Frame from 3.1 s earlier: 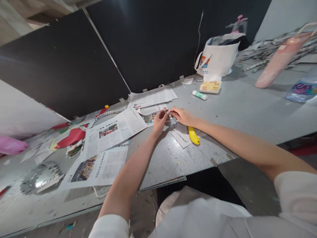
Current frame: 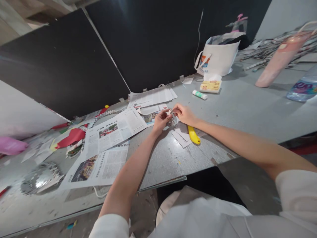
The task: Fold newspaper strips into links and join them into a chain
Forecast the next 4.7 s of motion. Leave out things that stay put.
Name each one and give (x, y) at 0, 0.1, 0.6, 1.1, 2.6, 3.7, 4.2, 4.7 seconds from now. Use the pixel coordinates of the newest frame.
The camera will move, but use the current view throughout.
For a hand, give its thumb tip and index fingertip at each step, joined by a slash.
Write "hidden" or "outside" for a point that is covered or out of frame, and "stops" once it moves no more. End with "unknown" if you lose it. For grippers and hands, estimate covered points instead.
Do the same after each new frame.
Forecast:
right hand: (173, 110)/(173, 112) (173, 111)/(173, 113) (171, 113)/(172, 115) stops

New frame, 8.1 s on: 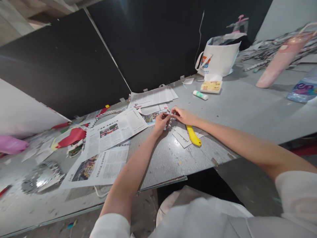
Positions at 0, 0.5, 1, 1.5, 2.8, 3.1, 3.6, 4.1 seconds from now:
left hand: (173, 113)/(169, 118) (173, 113)/(169, 117) (165, 115)/(167, 113) (165, 118)/(167, 114) (183, 129)/(176, 128) (184, 133)/(176, 129) (183, 129)/(176, 129) (180, 125)/(175, 128)

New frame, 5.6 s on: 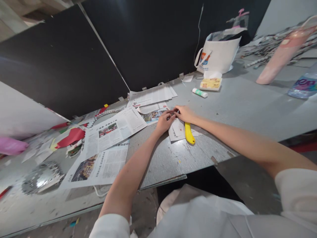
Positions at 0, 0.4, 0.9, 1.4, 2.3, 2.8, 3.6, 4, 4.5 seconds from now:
stack of cut newspaper strips: (177, 131) (174, 127) (172, 125) (171, 124) (172, 125) (171, 129) (178, 132) (183, 130) (185, 131)
yellow utility knife: (189, 135) (189, 135) (189, 135) (189, 135) (189, 135) (189, 135) (200, 135) (207, 133) (208, 132)

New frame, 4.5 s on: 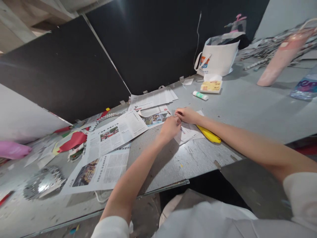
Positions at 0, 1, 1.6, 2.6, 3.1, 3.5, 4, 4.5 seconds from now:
left hand: (180, 125)/(182, 126) (188, 139)/(190, 131) (181, 132)/(191, 131) (186, 127)/(175, 128) (188, 131)/(177, 131) (187, 136)/(184, 135) (184, 143)/(188, 136) (192, 130)/(192, 131)

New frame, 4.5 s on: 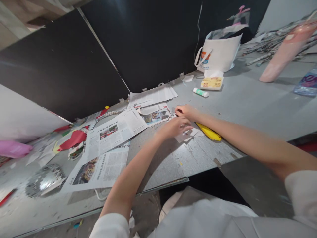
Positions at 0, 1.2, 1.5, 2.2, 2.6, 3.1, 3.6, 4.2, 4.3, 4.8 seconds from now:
single newspaper strip: hidden hidden hidden (184, 122) (177, 117) (172, 113) (169, 107) (169, 113) stops
left hand: (192, 128)/(191, 129) (190, 126)/(192, 120) (189, 126)/(190, 121) (181, 119)/(185, 117) (173, 113)/(173, 111) (168, 112)/(162, 103) (167, 111)/(163, 110) (161, 110)/(163, 111) (167, 111)/(167, 110) (168, 111)/(167, 110)
right hand: (176, 113)/(176, 115) (178, 107)/(176, 108) (178, 107)/(177, 109) (178, 105)/(176, 107) (177, 106)/(176, 108) (173, 108)/(173, 104) (176, 101)/(178, 104) (180, 107)/(179, 108) (179, 106)/(179, 109) (174, 102)/(175, 110)

